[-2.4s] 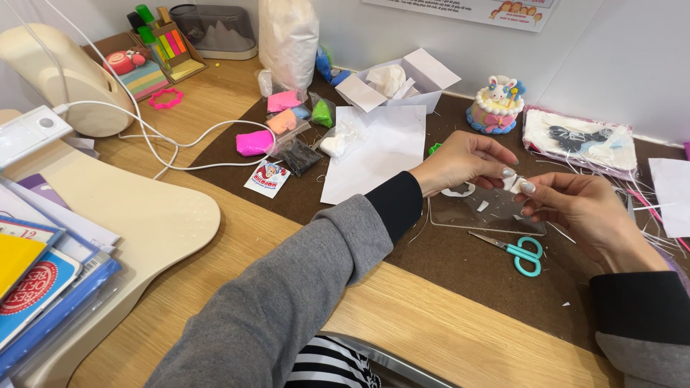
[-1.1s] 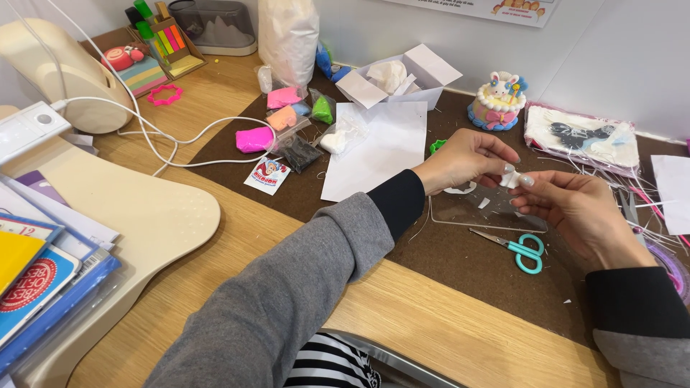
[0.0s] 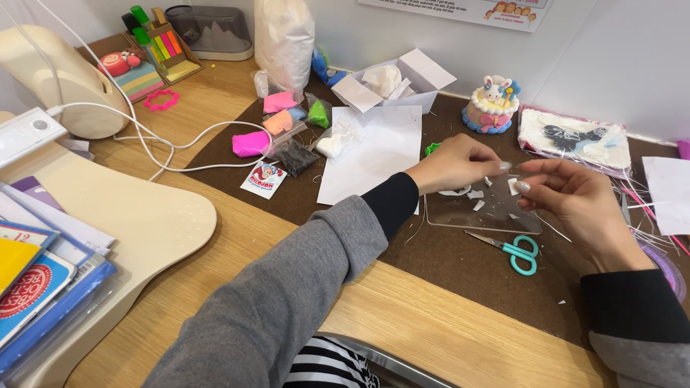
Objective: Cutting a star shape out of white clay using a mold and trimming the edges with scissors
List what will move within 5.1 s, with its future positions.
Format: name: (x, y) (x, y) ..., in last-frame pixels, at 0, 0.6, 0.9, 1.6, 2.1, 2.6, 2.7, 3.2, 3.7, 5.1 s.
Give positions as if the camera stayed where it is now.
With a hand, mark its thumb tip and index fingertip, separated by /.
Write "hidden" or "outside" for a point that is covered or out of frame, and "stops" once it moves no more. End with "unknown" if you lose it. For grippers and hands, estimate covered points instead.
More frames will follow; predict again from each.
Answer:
white clay piece (star): (514, 186) (507, 175) (504, 176) (509, 168) (522, 173) (519, 173) (518, 172) (500, 168) (504, 190) (516, 176)
teal-handled scissors: (510, 249) (517, 251) (526, 250) (535, 213) (538, 213) (534, 215) (533, 215) (571, 229) (567, 255) (567, 255)
left hand: (509, 168)/(506, 180) (502, 172)/(506, 171) (500, 173)/(505, 170) (506, 168)/(513, 164) (521, 168)/(520, 170) (518, 168)/(517, 170) (518, 167)/(516, 170) (495, 168)/(504, 164) (496, 183)/(511, 175) (519, 165)/(516, 172)
right hand: (522, 186)/(521, 169) (532, 265)/(538, 261) (535, 268)/(543, 254) (514, 213)/(517, 232) (517, 210)/(519, 242) (512, 213)/(520, 246) (511, 214)/(522, 246) (555, 241)/(580, 239) (520, 200)/(511, 194) (524, 186)/(521, 185)

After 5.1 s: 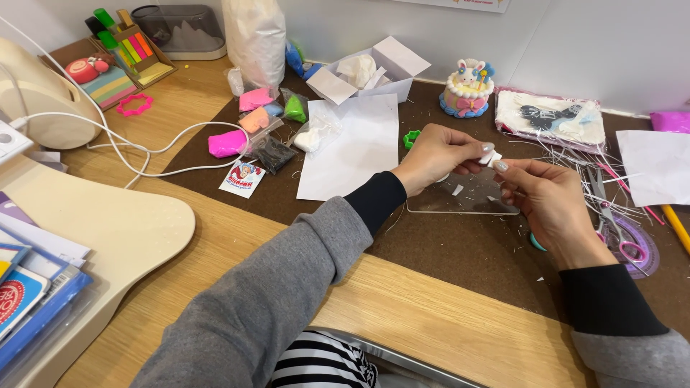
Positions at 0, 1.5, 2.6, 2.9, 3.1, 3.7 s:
left hand: (492, 148)/(491, 155) (493, 156)/(495, 152) (490, 163)/(485, 171) (492, 157)/(490, 167) (490, 152)/(490, 162) (494, 163)/(491, 173)
right hand: (499, 168)/(496, 167) (505, 168)/(504, 170) (509, 166)/(503, 165) (507, 164)/(504, 160) (508, 165)/(510, 163) (507, 169)/(512, 181)

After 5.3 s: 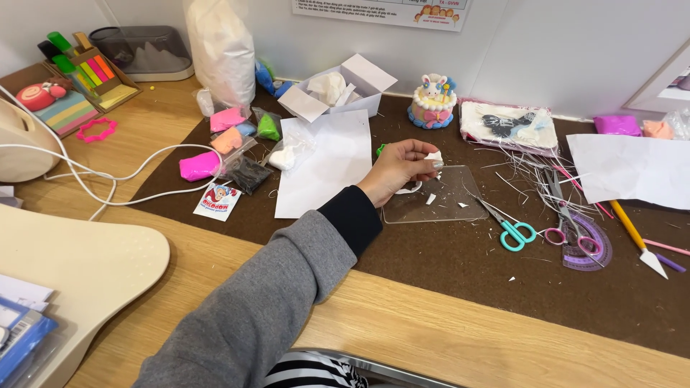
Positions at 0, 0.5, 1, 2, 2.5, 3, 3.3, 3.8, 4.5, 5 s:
white clay piece (star): (434, 158) (433, 157) (437, 160) (436, 159) (452, 148) (431, 189) (435, 185) (423, 182) (428, 195) (432, 196)
left hand: (437, 166)/(436, 152) (436, 163)/(435, 152) (439, 161)/(436, 156) (436, 156)/(437, 159) (434, 145)/(436, 146) (403, 185)/(412, 174) (405, 180)/(414, 176) (406, 185)/(406, 185) (417, 197)/(418, 186) (421, 197)/(422, 188)

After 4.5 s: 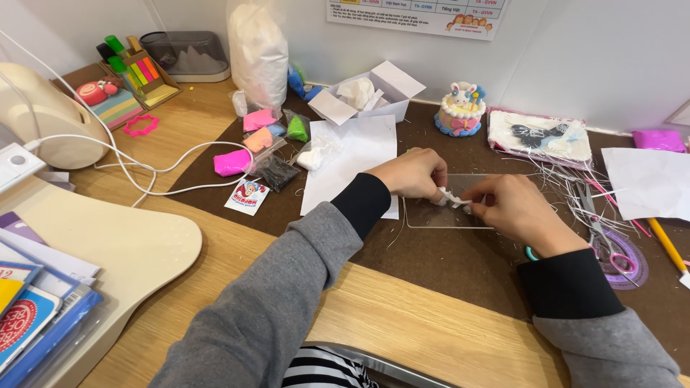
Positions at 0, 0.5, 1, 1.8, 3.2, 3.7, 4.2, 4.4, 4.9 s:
white clay piece (star): (453, 199) (457, 201) (453, 200) (462, 193) (462, 186) (469, 172) (471, 183) (469, 184) (472, 176)
left hand: (442, 201)/(443, 190) (445, 201)/(446, 192) (433, 185)/(452, 190) (462, 196)/(467, 184) (472, 185)/(467, 182) (459, 165)/(461, 167) (477, 180)/(478, 182) (473, 178)/(473, 183) (461, 161)/(467, 173)
right hand: (474, 208)/(469, 202) (465, 191)/(461, 187) (516, 195)/(512, 191) (470, 195)/(470, 185) (460, 193)/(463, 168) (482, 175)/(476, 169) (468, 185)/(471, 165) (476, 185)/(468, 176) (477, 185)/(473, 152)

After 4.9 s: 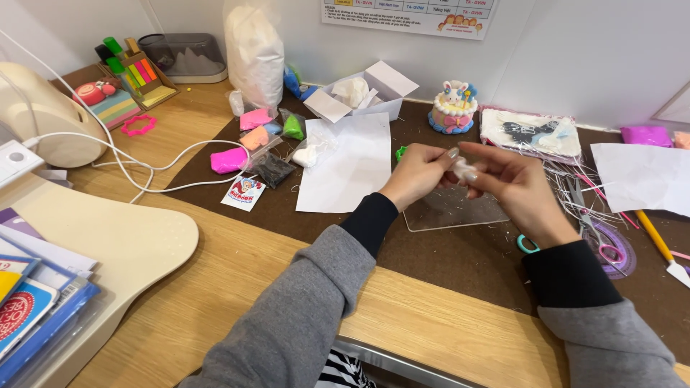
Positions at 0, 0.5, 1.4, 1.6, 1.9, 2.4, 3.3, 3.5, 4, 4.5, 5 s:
left hand: (453, 155)/(459, 167) (462, 165)/(462, 174) (466, 170)/(465, 178) (452, 160)/(454, 166) (455, 155)/(460, 171) (460, 164)/(461, 175) (475, 172)/(468, 188) (469, 168)/(462, 183) (462, 156)/(467, 179) (448, 158)/(452, 170) (475, 169)/(477, 186)
right hand: (468, 178)/(464, 146) (467, 174)/(461, 170) (466, 173)/(462, 166) (484, 165)/(479, 160) (465, 173)/(466, 156) (466, 169)/(465, 163) (464, 182)/(455, 173) (465, 177)/(460, 177) (464, 178)/(461, 149) (490, 165)/(487, 164) (465, 180)/(462, 163)

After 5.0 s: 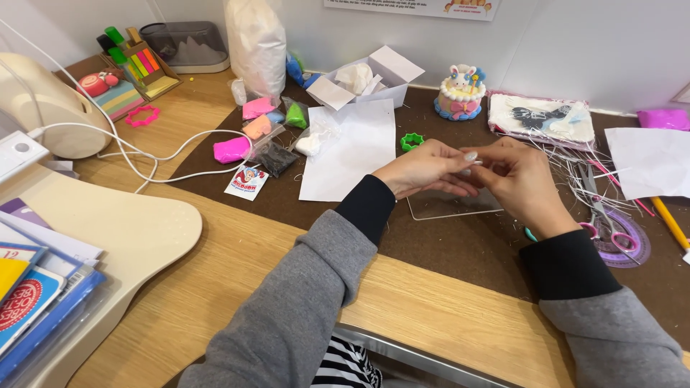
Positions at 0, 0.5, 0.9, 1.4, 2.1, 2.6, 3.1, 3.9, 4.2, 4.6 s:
white clay piece (star): (472, 161) (472, 148) (472, 164) (480, 160) (475, 168) (470, 163) (479, 168) (481, 146) (488, 160) (483, 167)
left hand: (482, 156)/(483, 174) (453, 143)/(453, 152) (479, 145)/(483, 179) (465, 151)/(462, 167) (474, 170)/(472, 178) (463, 151)/(464, 171) (486, 163)/(480, 179) (469, 135)/(466, 161) (488, 150)/(486, 175) (478, 161)/(475, 171)
right hand: (471, 168)/(468, 151) (490, 152)/(486, 152) (469, 164)/(464, 157) (495, 165)/(490, 170) (473, 175)/(471, 162) (478, 170)/(473, 151) (467, 172)/(467, 165) (484, 156)/(483, 148) (484, 166)/(473, 150) (470, 173)/(471, 155)

